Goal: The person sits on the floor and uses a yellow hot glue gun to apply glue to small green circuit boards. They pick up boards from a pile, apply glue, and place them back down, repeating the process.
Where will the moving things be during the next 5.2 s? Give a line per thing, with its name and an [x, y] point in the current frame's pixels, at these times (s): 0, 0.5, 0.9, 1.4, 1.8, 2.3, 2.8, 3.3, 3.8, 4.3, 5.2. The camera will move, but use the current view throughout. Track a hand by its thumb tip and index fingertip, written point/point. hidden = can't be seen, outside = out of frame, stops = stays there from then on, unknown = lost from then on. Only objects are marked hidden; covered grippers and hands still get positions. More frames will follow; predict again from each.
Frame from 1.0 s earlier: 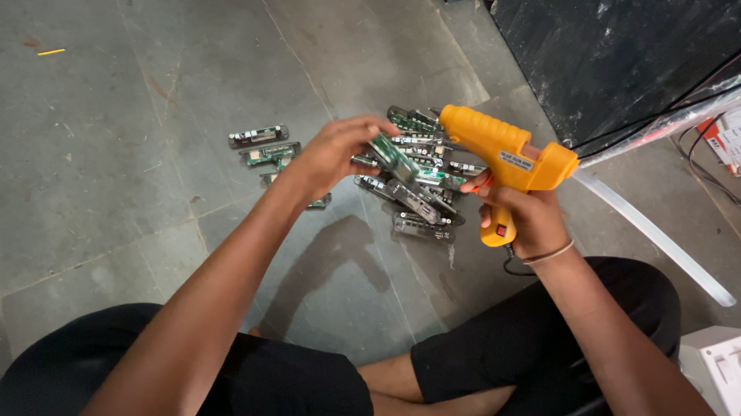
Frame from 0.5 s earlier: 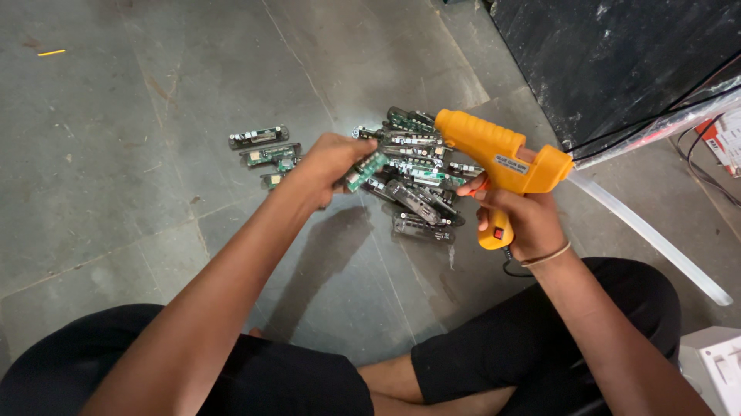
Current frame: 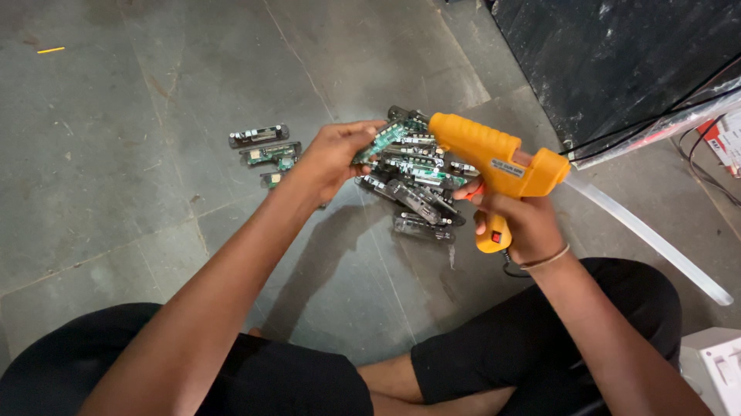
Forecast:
yellow hot glue gun: [498, 163] [470, 185] [467, 185] [467, 186] [468, 185] [470, 187] [474, 182] [473, 184] [482, 177] [484, 176] [490, 174]
small green circuit board: [380, 143] [392, 141] [393, 141] [393, 142] [395, 139] [397, 141] [398, 143] [397, 140] [403, 137] stops
left hand: [376, 134]/[389, 128] [381, 130]/[400, 130] [382, 133]/[399, 130] [385, 133]/[404, 130] [386, 131]/[403, 129] [391, 130]/[410, 133] [392, 132]/[411, 132] [389, 128]/[409, 131] [394, 125]/[415, 126] [399, 124]/[419, 128] [400, 123]/[421, 127]
right hand: [482, 198]/[478, 165] [457, 219]/[456, 197] [455, 222]/[456, 209] [454, 221]/[457, 210] [455, 220]/[456, 208] [456, 222]/[458, 211] [459, 218]/[460, 203] [459, 219]/[460, 201] [466, 215]/[468, 189] [468, 213]/[472, 185] [474, 212]/[476, 180]

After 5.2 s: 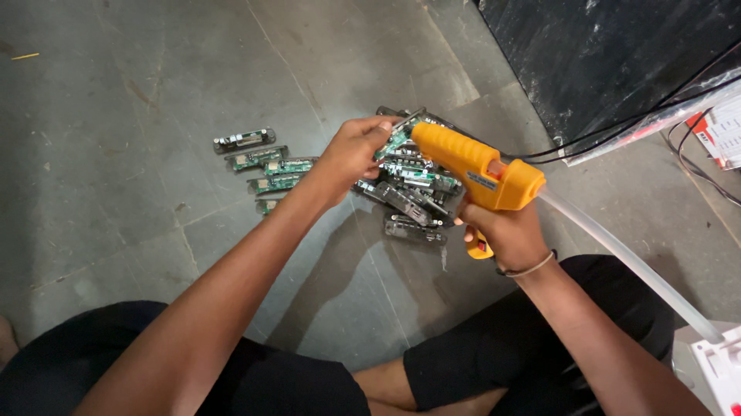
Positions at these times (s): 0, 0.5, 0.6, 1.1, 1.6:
yellow hot glue gun: [480, 172] [513, 146] [546, 131] [581, 112] [553, 102]
small green circuit board: [398, 136] [407, 129] [418, 125] [435, 104] [413, 80]
left hand: [390, 123]/[411, 127] [401, 119]/[408, 139] [413, 102]/[418, 128] [437, 86]/[437, 109] [419, 71]/[416, 94]
right hand: [465, 210]/[467, 178] [500, 197]/[491, 165] [529, 186]/[521, 155] [565, 172]/[544, 129] [534, 158]/[521, 119]

